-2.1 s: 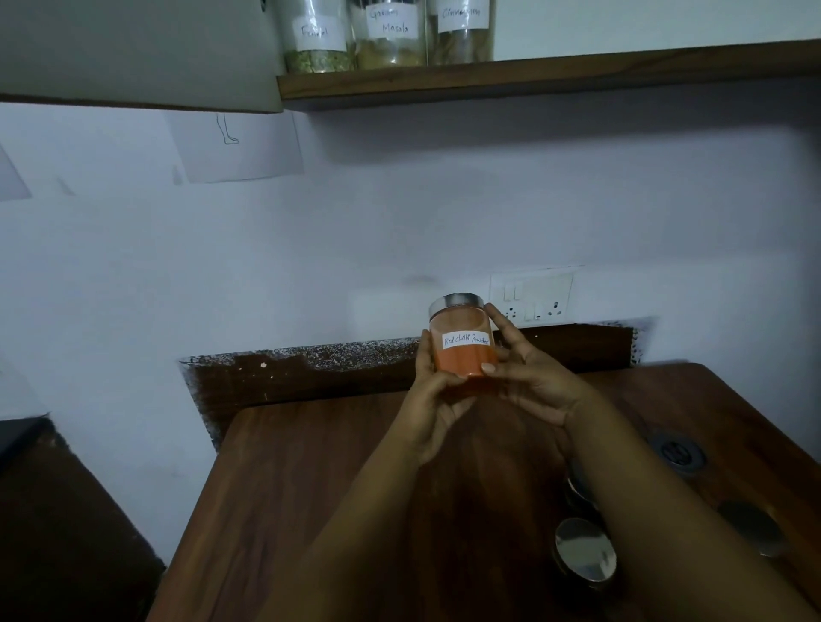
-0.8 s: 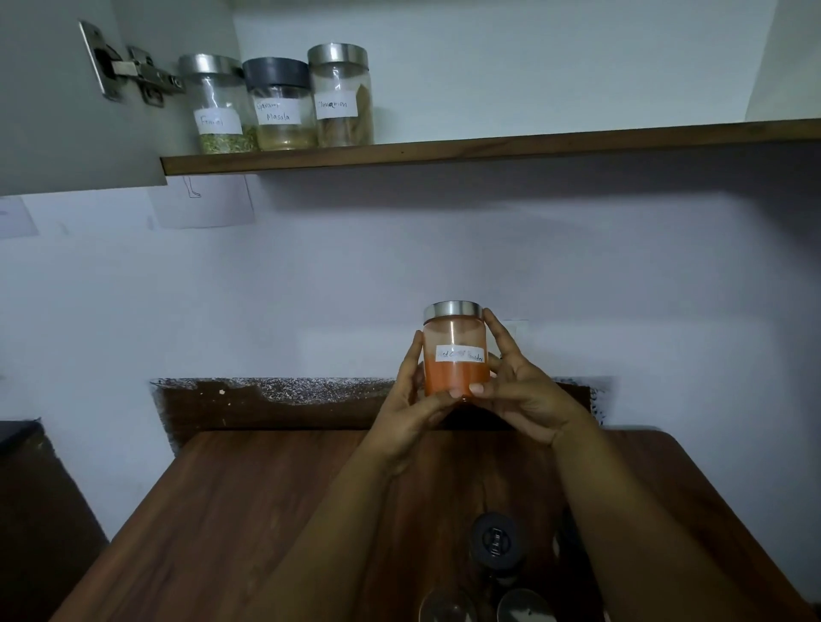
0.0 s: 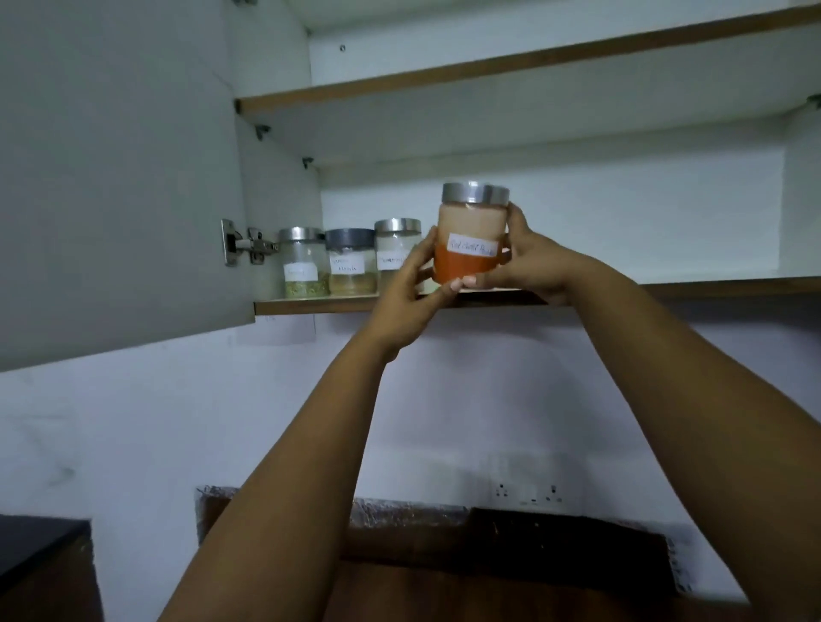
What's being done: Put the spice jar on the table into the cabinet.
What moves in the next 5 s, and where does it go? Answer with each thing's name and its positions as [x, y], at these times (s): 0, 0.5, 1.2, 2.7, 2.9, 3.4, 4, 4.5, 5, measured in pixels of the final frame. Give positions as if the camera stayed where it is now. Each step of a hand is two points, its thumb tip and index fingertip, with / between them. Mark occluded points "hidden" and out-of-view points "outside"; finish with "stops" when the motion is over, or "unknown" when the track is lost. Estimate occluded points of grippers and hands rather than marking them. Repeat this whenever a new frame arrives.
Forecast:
red chilli powder jar with steel lid: [470, 235] [455, 253] [449, 253] stops
cloves jar with steel lid: outside outside outside outside outside outside outside [426, 572] [456, 530]
left hand: [462, 280]/[437, 229] [415, 302]/[403, 298] [427, 303]/[403, 297] [433, 513]/[434, 478] outside outside outside outside/[419, 539] [454, 574]/[421, 488]
right hand: [465, 288]/[489, 204] [448, 292]/[460, 256] [442, 286]/[452, 266] [453, 516]/[475, 460] outside/[485, 581] outside [417, 603]/[434, 595] [416, 618]/[456, 530] [455, 582]/[491, 488]

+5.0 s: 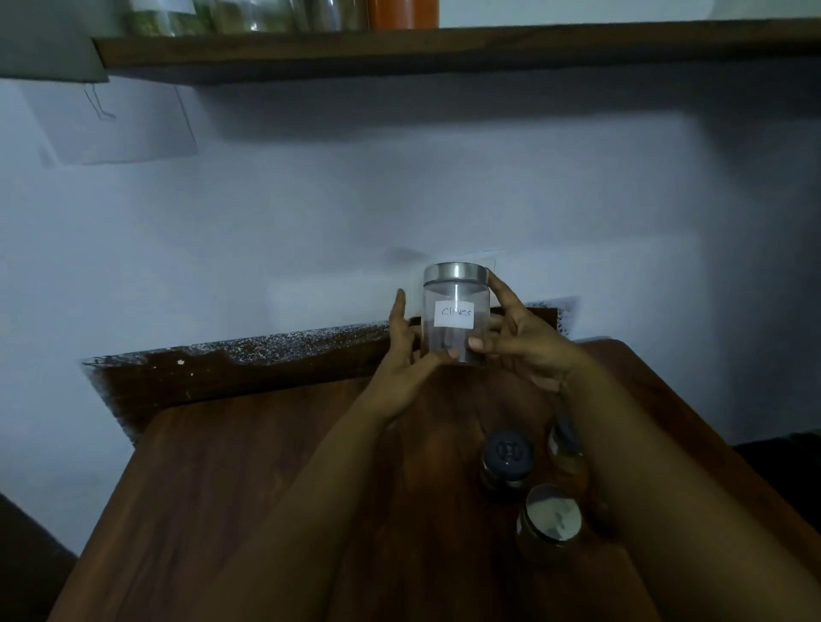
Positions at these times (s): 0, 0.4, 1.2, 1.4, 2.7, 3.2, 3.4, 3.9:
cloves jar with steel lid: [455, 313] [553, 177] outside outside outside stops
left hand: [455, 350]/[403, 289] [532, 228]/[488, 157] [517, 35]/[456, 2] [478, 50]/[425, 53] [486, 63]/[427, 51] [470, 84]/[426, 44] [477, 145]/[428, 63] [558, 474]/[496, 446]
right hand: [463, 354]/[474, 276] [549, 234]/[565, 119] [535, 2]/outside [505, 11]/outside [475, 33]/outside [534, 11]/[533, 31] [554, 95]/[559, 41] [535, 449]/[530, 407]

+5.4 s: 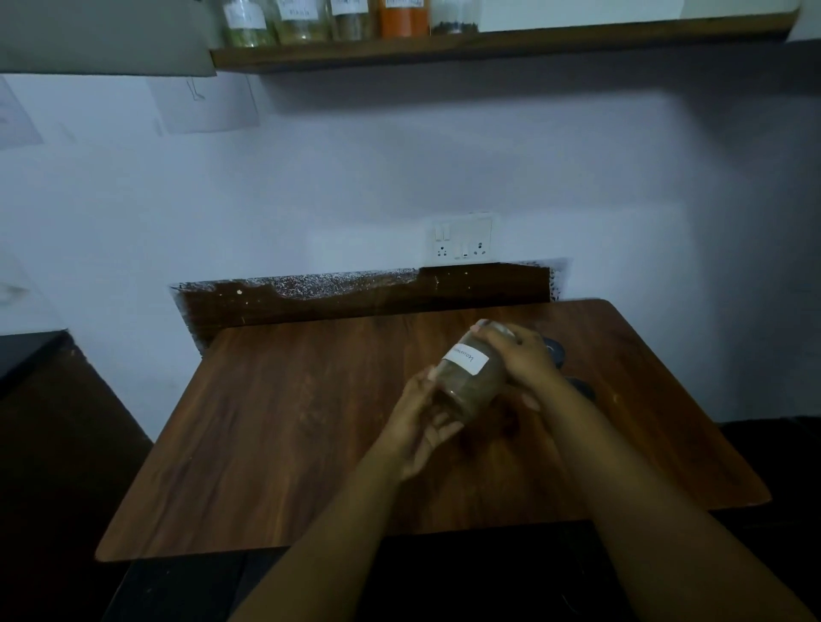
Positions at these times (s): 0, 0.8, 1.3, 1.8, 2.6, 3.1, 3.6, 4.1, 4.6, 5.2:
cinnamon jar with steel lid: [473, 371] [483, 269] [548, 98] outside outside outside stops
left hand: [458, 380]/[452, 372] [479, 297]/[464, 269] [548, 134]/[519, 88] outside [469, 36]/[452, 45] [470, 43]/[454, 47] [471, 45]/[454, 48] [477, 47]/[456, 49] [513, 263]/[485, 236] [540, 401]/[516, 371]
right hand: [474, 327]/[478, 331] [516, 225]/[496, 237] [591, 46]/[572, 40] outside outside outside outside [531, 7]/outside [524, 239]/[533, 219] [555, 414]/[551, 378]

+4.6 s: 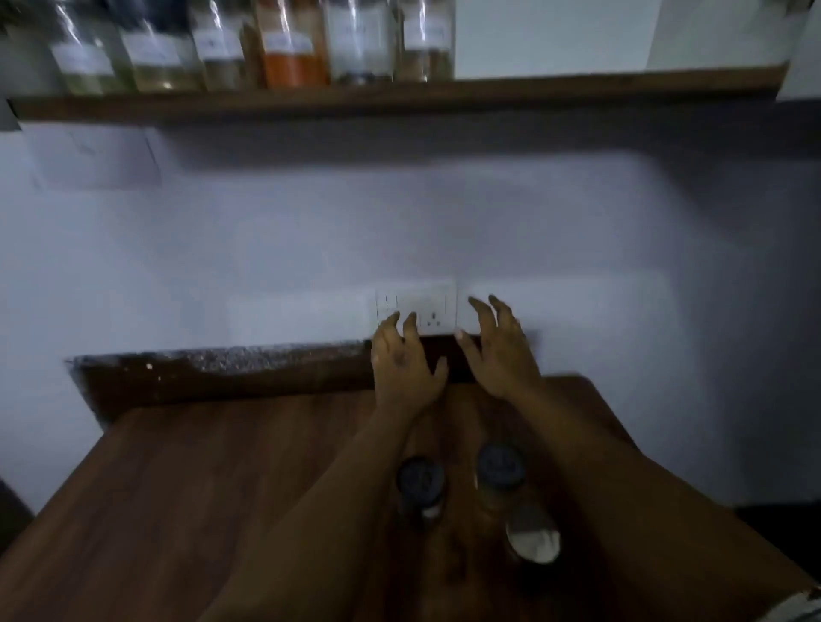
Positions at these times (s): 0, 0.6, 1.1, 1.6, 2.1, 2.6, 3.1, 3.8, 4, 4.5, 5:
black pepper jar with steel lid: [530, 543] [518, 538] [504, 453] [490, 420] [486, 416] [484, 406] [473, 381] [487, 335] [502, 249] outside [512, 6]
left hand: [446, 360]/[412, 322] [485, 551]/[457, 499] [455, 464]/[474, 482] [447, 422]/[468, 434] [467, 429]/[480, 423] [482, 420]/[446, 377] [467, 415]/[443, 359] [484, 370]/[458, 328] [489, 287]/[462, 243] [513, 0]/outside [446, 67]/[439, 81]
right hand: [457, 331]/[472, 301] [508, 567]/[505, 505] [485, 434]/[502, 402] [520, 366]/[512, 392] [500, 365]/[497, 383] [503, 364]/[492, 362] [490, 405]/[493, 349] [493, 371]/[513, 302] [504, 291]/[535, 209] outside [487, 58]/[529, 32]

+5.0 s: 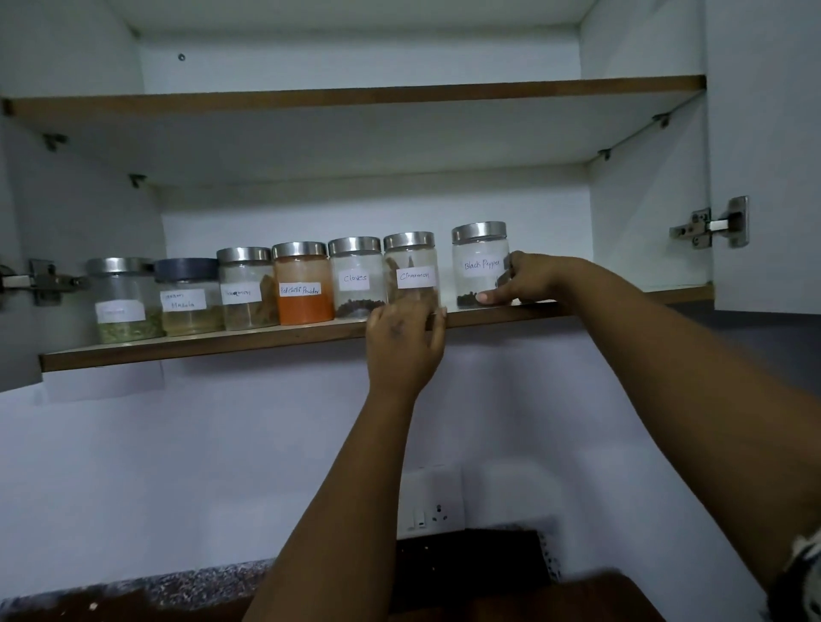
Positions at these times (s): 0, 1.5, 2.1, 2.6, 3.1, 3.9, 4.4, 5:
black pepper jar with steel lid: [482, 265] [466, 268] stops
left hand: [435, 310]/[429, 317] [443, 321]/[426, 314] [439, 326]/[427, 310] [439, 333]/[428, 310] [431, 375]/[409, 325] outside unknown
right hand: [469, 302]/[497, 273] [463, 297]/[485, 282] [465, 301]/[485, 285] [455, 308]/[492, 261] [478, 335]/[496, 298] outside outside/[410, 618] [415, 605]/[420, 589]

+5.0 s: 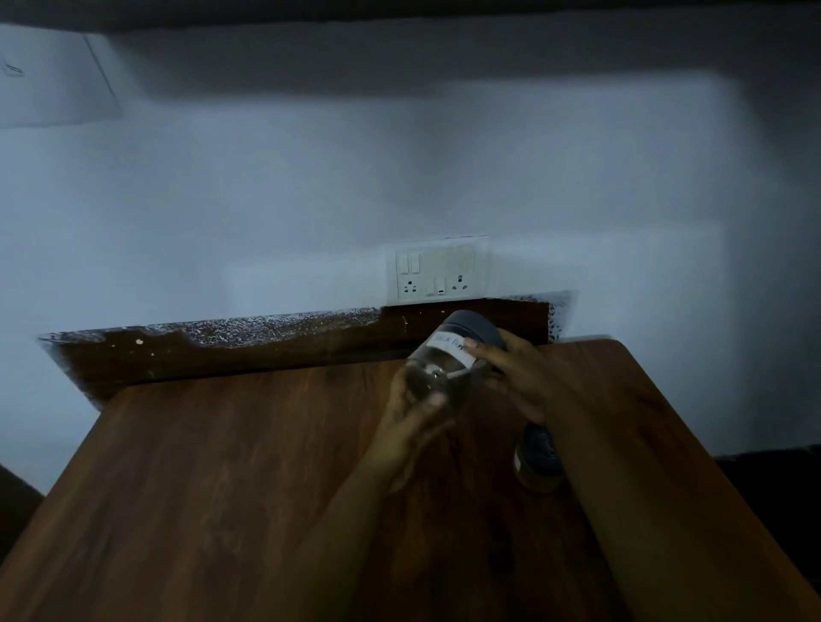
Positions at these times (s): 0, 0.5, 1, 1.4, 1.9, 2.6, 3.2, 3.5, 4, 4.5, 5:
black pepper jar with grey lid: [452, 359] [455, 370] [444, 328] [487, 272] [662, 118] outside outside outside outside outside outside
left hand: [459, 399]/[429, 362] [466, 400]/[425, 334] [439, 376]/[409, 293] [477, 327]/[435, 243] [599, 209]/[540, 114] outside outside outside outside outside outside
right hand: [461, 346]/[458, 335] [467, 306]/[454, 309] [471, 350]/[474, 269] [482, 322]/[504, 228] [619, 200]/[651, 85] outside outside outside outside outside outside

